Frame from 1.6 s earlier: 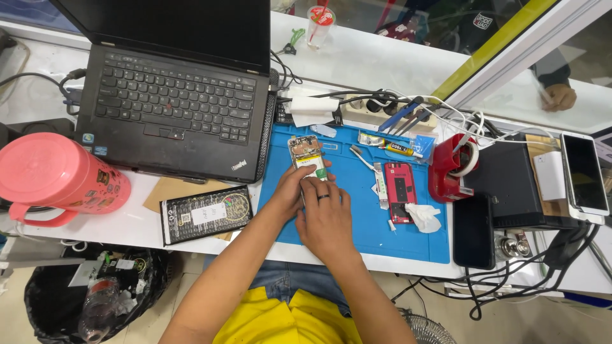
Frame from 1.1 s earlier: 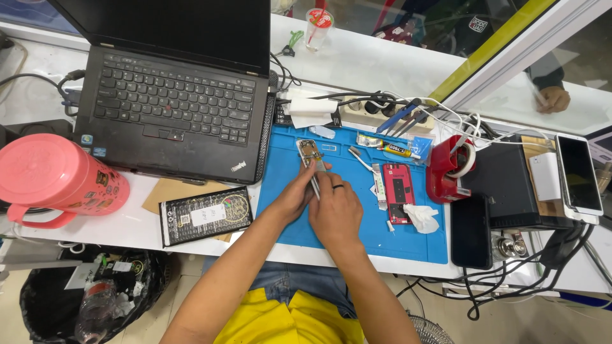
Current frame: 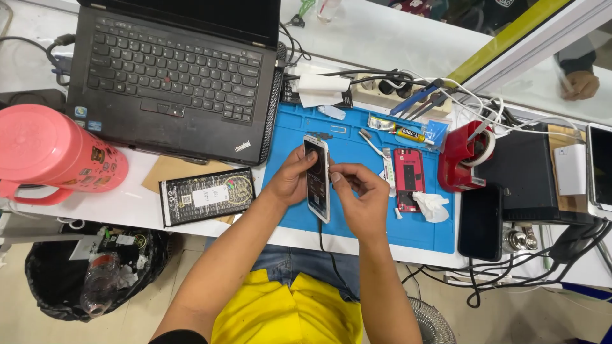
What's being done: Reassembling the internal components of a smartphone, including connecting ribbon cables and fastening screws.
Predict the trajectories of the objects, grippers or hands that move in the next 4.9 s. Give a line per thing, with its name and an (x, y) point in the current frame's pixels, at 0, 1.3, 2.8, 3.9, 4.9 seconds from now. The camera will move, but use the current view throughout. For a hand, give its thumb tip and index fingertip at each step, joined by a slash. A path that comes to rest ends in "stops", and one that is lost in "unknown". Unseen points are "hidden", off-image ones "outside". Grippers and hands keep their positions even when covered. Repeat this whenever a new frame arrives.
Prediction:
white smartphone with exposed back: (318, 178) (318, 180) (324, 172) (337, 168) (326, 171)
left hand: (317, 154)/(320, 155) (320, 160)/(324, 156) (319, 149)/(325, 142) (323, 159)/(339, 144) (325, 153)/(333, 149)
right hand: (337, 173)/(331, 169) (334, 176)/(332, 173) (333, 189)/(333, 172) (342, 187)/(344, 172) (330, 189)/(336, 174)

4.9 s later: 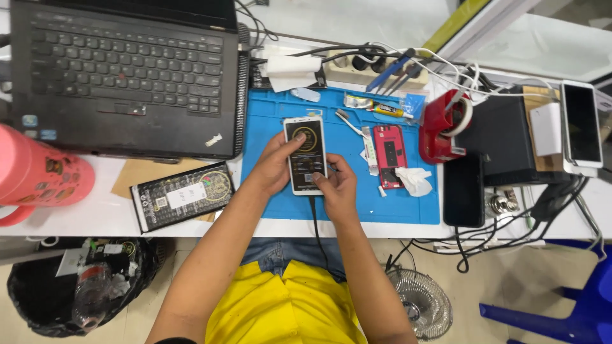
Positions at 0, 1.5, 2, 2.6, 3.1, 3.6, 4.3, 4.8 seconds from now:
white smartphone with exposed back: (306, 156) (305, 155) (309, 157) (311, 156) (312, 155) (317, 152) (305, 140) (300, 149)
left hand: (303, 137)/(312, 131) (299, 129)/(309, 134) (301, 131)/(309, 133) (300, 133)/(311, 127) (299, 132)/(312, 121) (302, 136)/(312, 122) (309, 145)/(321, 119) (307, 143)/(316, 114)
right hand: (312, 174)/(317, 158) (307, 174)/(314, 157) (313, 172)/(319, 157) (314, 172)/(321, 156) (316, 171)/(323, 156) (322, 167)/(327, 153) (312, 162)/(311, 151) (319, 159)/(316, 146)

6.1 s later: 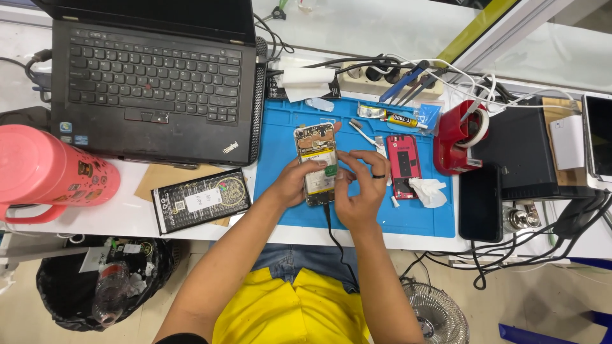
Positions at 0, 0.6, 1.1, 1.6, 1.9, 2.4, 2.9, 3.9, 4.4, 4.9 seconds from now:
white smartphone with exposed back: (318, 163) (319, 165) (317, 164) (314, 160) (316, 161) (316, 161) (310, 158) (309, 168) (314, 177) (314, 178)
left hand: (327, 158)/(337, 148) (324, 166)/(331, 156) (330, 157)/(336, 147) (323, 151)/(341, 144) (326, 155)/(336, 151) (326, 153)/(338, 149) (318, 145)/(332, 142) (300, 142)/(308, 151) (314, 155)/(317, 160) (316, 158)/(317, 160)
right hand: (348, 169)/(339, 156) (327, 173)/(315, 149) (326, 176)/(329, 151) (335, 183)/(335, 168) (330, 179)/(327, 174) (332, 180)/(334, 169) (296, 208)/(304, 183) (313, 189)/(313, 176) (330, 171)/(325, 167) (330, 173)/(325, 169)

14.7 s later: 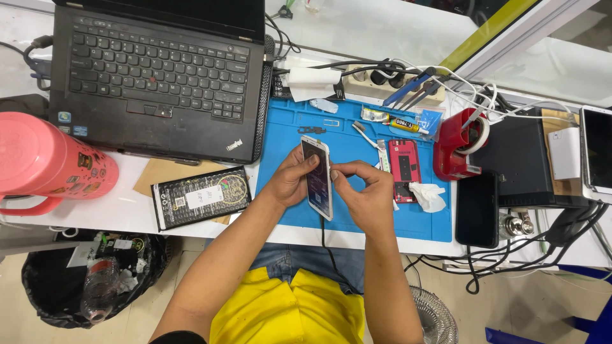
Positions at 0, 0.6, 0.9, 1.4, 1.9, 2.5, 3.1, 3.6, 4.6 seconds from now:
white smartphone with exposed back: (318, 178) (317, 165) (329, 162) (307, 149) (322, 156) (328, 161) (328, 163) (327, 165) (322, 169)
left hand: (319, 157)/(318, 159) (312, 141)/(313, 144) (316, 145)/(328, 121) (314, 140)/(330, 126) (333, 152)/(347, 141) (320, 148)/(327, 137) (318, 146)/(328, 141) (326, 146)/(332, 148) (335, 152)/(330, 147)
right hand: (333, 172)/(329, 167) (322, 189)/(325, 184) (335, 180)/(337, 177) (306, 190)/(318, 165) (349, 171)/(349, 163) (336, 176)/(335, 177) (334, 178)/(334, 182) (333, 179)/(334, 183) (327, 184)/(329, 186)

